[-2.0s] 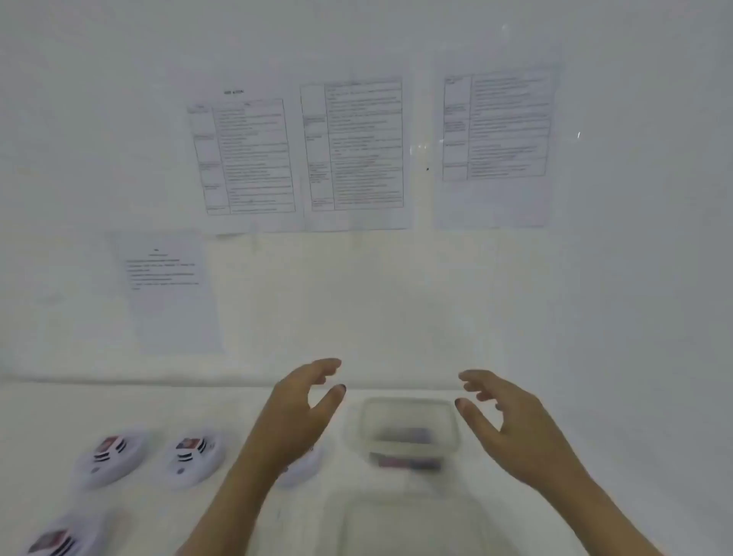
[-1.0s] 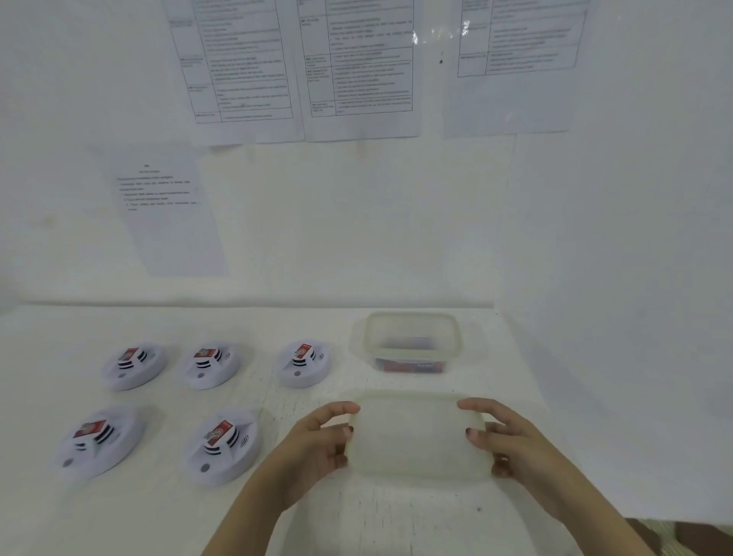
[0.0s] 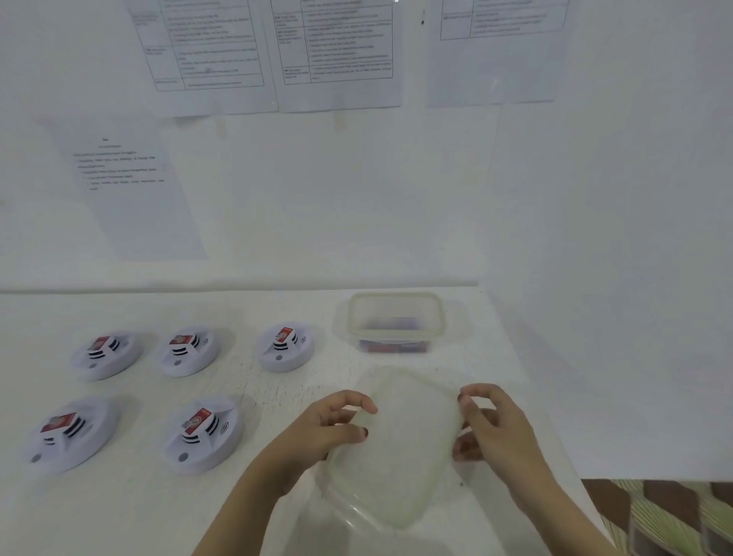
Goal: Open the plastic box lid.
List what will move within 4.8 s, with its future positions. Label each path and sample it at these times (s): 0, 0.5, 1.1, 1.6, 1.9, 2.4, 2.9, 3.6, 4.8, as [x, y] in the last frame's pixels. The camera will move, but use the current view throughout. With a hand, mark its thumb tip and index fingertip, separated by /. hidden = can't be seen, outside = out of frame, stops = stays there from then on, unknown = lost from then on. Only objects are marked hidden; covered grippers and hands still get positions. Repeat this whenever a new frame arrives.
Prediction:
clear lid with green rim: [395, 445] [397, 438] [398, 436] [399, 444] [404, 440] [407, 433] [403, 310] [387, 283] [383, 293]
large clear plastic box: [395, 456] [397, 451] [398, 448] [399, 456] [403, 454] [407, 446] stops
clear lid with green rim: [396, 315] [396, 315] [396, 315] [396, 315] [396, 315] [396, 315] [396, 315] [396, 315] [404, 346]
clear box of batteries: [395, 330] [395, 330] [395, 330] [395, 330] [395, 330] [395, 330] [395, 330] [395, 330] [403, 360]
left hand: [368, 436]/[379, 414] [363, 461]/[368, 434] [364, 457]/[360, 428] [350, 424]/[362, 412] [326, 437]/[346, 422] [308, 456]/[334, 436] [316, 304]/[324, 305] [346, 284]/[333, 279] [359, 347]/[346, 333]
right hand: [457, 397]/[456, 393] [431, 438]/[421, 411] [417, 453]/[413, 398] [439, 415]/[416, 360] [453, 396]/[448, 380] [508, 437]/[480, 423] [479, 309]/[473, 317] [426, 279]/[435, 274] [446, 345]/[447, 333]

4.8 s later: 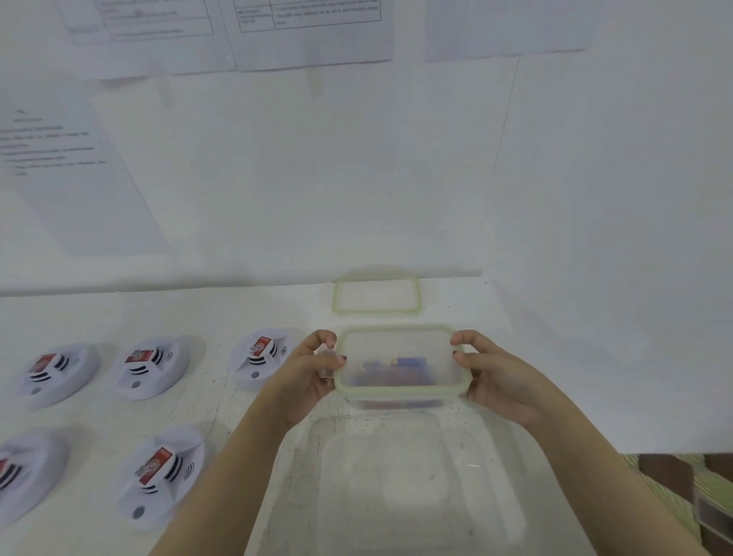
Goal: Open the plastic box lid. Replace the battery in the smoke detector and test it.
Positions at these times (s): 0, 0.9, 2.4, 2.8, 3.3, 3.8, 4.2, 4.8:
clear lid with green rim: [402, 361] [400, 368] [391, 350] [393, 355] [392, 354] [390, 283] [382, 290] [382, 296]
left hand: [348, 367]/[332, 351] [365, 379]/[363, 354] [363, 355]/[361, 334] [347, 353]/[352, 337] [308, 364]/[330, 351] [313, 280]/[320, 286] [325, 293]/[320, 283] [297, 318]/[304, 302]
right hand: [451, 360]/[452, 348] [443, 373]/[461, 330] [414, 381]/[408, 334] [437, 332]/[434, 305] [464, 346]/[458, 341] [463, 268]/[454, 273] [435, 293]/[433, 290] [436, 314]/[451, 294]

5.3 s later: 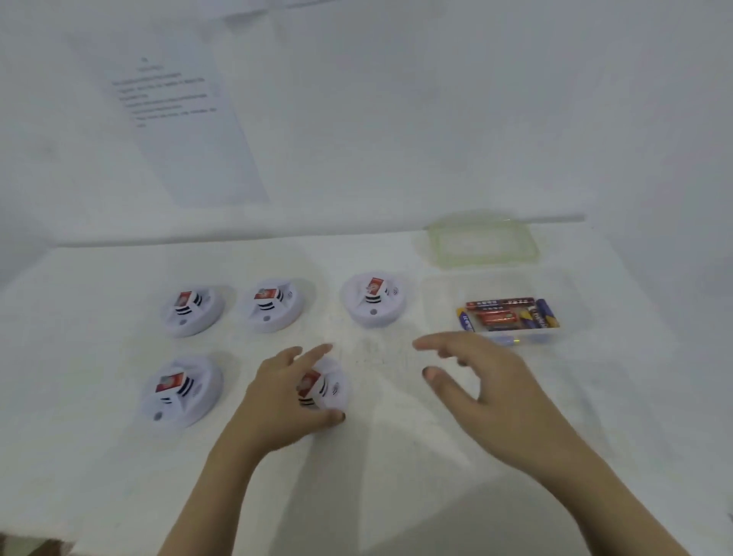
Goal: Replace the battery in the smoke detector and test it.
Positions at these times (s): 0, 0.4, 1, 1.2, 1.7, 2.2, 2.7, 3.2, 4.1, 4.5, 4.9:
white round smoke detector: [317, 390] [287, 379] [261, 380] [253, 383] [242, 405] [227, 414] [234, 406] [228, 401] [241, 387] [221, 395] [255, 397]
white mounting plate: hidden hidden [316, 377] [306, 376] [297, 395] [283, 401] [276, 398] [292, 393] hidden hidden [342, 419]
blue and yellow battery: hidden hidden hidden hidden hidden hidden hidden hidden [285, 382] [271, 388] [300, 391]
left hand: [346, 419]/[332, 343] [315, 428]/[300, 317] [283, 414]/[280, 325] [296, 435]/[271, 321] [280, 457]/[284, 348] [279, 462]/[275, 359] [282, 450]/[274, 354] [280, 436]/[269, 360] [300, 430]/[261, 350] [296, 430]/[257, 354] [309, 435]/[288, 347]
right hand: [425, 368]/[408, 347] [336, 389]/[351, 339] [313, 393]/[336, 336] [302, 394]/[327, 336] [272, 442]/[271, 363] [261, 445]/[259, 369] [265, 436]/[267, 361] [280, 426]/[287, 366] [298, 391]/[274, 359] [282, 396]/[278, 368] [297, 389]/[290, 372]

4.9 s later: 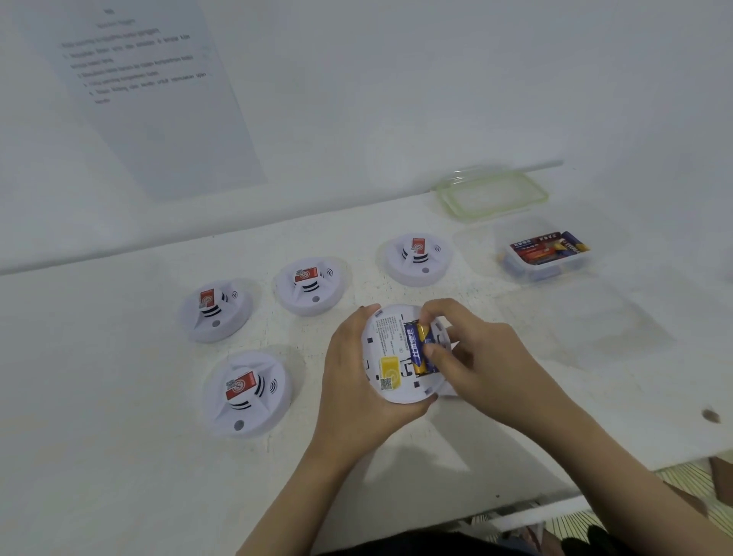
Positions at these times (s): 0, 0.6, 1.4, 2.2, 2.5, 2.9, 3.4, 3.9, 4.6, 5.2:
white round smoke detector: [405, 353] [469, 329] [571, 276] [591, 272] [588, 274] [580, 271] [578, 264] [541, 260] [517, 229] [520, 234]
blue and yellow battery: [426, 343] [488, 325] [619, 318] [626, 326] stops
blue and yellow battery: [415, 349] [470, 329] [556, 280] [574, 276] [573, 279] [572, 276] [575, 265] [625, 330] [651, 346] [651, 346]
red Huahong battery: hidden hidden hidden hidden hidden hidden hidden [592, 241] [545, 250] [554, 224]
left hand: [441, 386]/[385, 310] [506, 362]/[448, 288] [616, 321]/[544, 227] [625, 303]/[570, 228] [630, 305]/[569, 236] [628, 296]/[555, 236] [615, 295]/[558, 226] [584, 296]/[514, 227] [544, 268]/[512, 203] [548, 265]/[509, 206]
right hand: [421, 344]/[419, 325] [504, 315]/[500, 307] [611, 284]/[588, 250] [620, 280]/[597, 244] [625, 292]/[597, 264] [626, 279]/[590, 264] [625, 264]/[601, 253] [671, 306]/[649, 319] [555, 236]/[541, 238] [558, 216]/[559, 214]

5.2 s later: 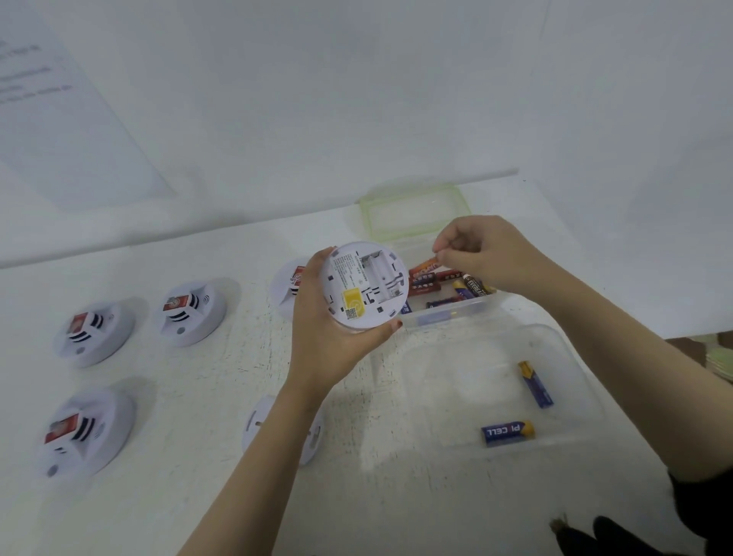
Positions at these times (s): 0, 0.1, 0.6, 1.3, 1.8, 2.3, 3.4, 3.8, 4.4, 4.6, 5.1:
white round smoke detector: [364, 284] [366, 284] [388, 286] [374, 285] [387, 276] [405, 274] [384, 262] [368, 269] [363, 271] [365, 274] [382, 279]
red Huahong battery: [425, 267] [428, 252] [410, 281] [390, 270] [411, 267] [429, 267] [408, 254] [388, 255] [383, 258] [384, 261] [402, 257]
red and black battery: hidden hidden hidden hidden hidden hidden hidden [424, 291] [426, 274] [426, 268] [399, 278]
left hand: [401, 320]/[348, 252] [402, 321]/[349, 252] [416, 325]/[359, 246] [405, 317]/[344, 242] [416, 307]/[353, 236] [434, 303]/[372, 234] [417, 293]/[352, 225] [402, 295]/[341, 230] [396, 300]/[336, 239] [400, 301]/[334, 239] [417, 309]/[352, 241]
right hand: [437, 255]/[434, 254] [440, 237]/[438, 233] [395, 252]/[397, 254] [425, 267]/[374, 245] [453, 246]/[397, 240] [456, 238]/[416, 253] [407, 239]/[398, 242] [430, 261]/[422, 269] [405, 287]/[412, 285] [423, 258]/[412, 253] [413, 281]/[405, 276]

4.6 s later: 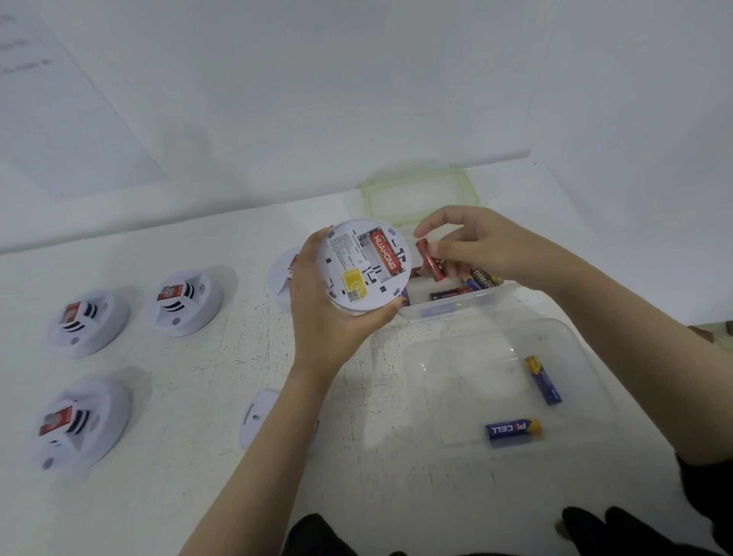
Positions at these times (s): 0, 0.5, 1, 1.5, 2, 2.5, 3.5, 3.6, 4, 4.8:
white round smoke detector: [365, 265] [384, 271] [382, 280] [362, 302] [299, 331] [184, 392] [188, 415] [184, 415] [180, 417] [164, 424]
white mounting plate: [268, 421] [268, 421] [268, 421] [268, 421] [268, 421] [252, 438] [169, 431] [163, 427] [164, 419] [150, 429]
red Huahong battery: [386, 251] [405, 248] [407, 263] [389, 287] [329, 316] [211, 382] hidden hidden hidden hidden
red and black battery: [431, 259] [402, 271] [393, 276] [372, 297] [311, 323] [192, 387] hidden hidden hidden hidden
left hand: [402, 294]/[332, 227] [420, 303]/[352, 230] [418, 313]/[343, 236] [399, 341]/[325, 247] [333, 379]/[276, 274] [210, 444]/[179, 346] [191, 476]/[179, 367] [191, 478]/[178, 369] [198, 477]/[167, 375] [182, 482]/[159, 372]
right hand: [427, 248]/[416, 242] [416, 274]/[408, 268] [403, 294]/[393, 228] [386, 324]/[375, 236] [320, 349]/[309, 269] [246, 431]/[272, 372] [178, 458]/[192, 384] [176, 450]/[183, 381] [177, 445]/[184, 373] [171, 452]/[153, 384]

